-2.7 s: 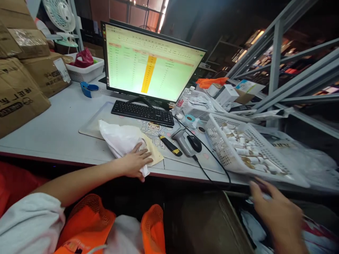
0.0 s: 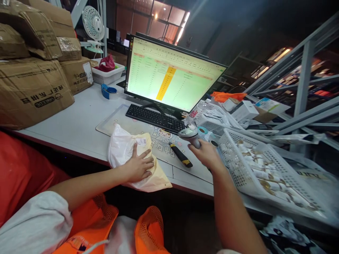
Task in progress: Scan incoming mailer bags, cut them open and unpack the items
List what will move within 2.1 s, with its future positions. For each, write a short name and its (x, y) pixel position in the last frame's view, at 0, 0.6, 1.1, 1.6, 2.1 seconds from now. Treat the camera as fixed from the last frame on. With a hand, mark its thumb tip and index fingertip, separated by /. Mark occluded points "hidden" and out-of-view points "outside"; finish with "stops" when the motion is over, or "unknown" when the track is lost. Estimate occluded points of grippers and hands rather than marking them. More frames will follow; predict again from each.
white and cream soft package: (136, 159) (137, 160) (137, 167) (140, 166) (133, 162)
gray barcode scanner: (191, 135) (169, 143) (169, 149) (172, 147) (186, 139)
left hand: (153, 173)/(154, 167) (154, 176)/(157, 167) (140, 135)/(136, 137) (144, 130)/(140, 136) (131, 124)/(126, 130)
right hand: (188, 146)/(190, 147) (172, 152)/(173, 151) (173, 157)/(173, 155) (178, 156)/(176, 154) (185, 146)/(185, 145)

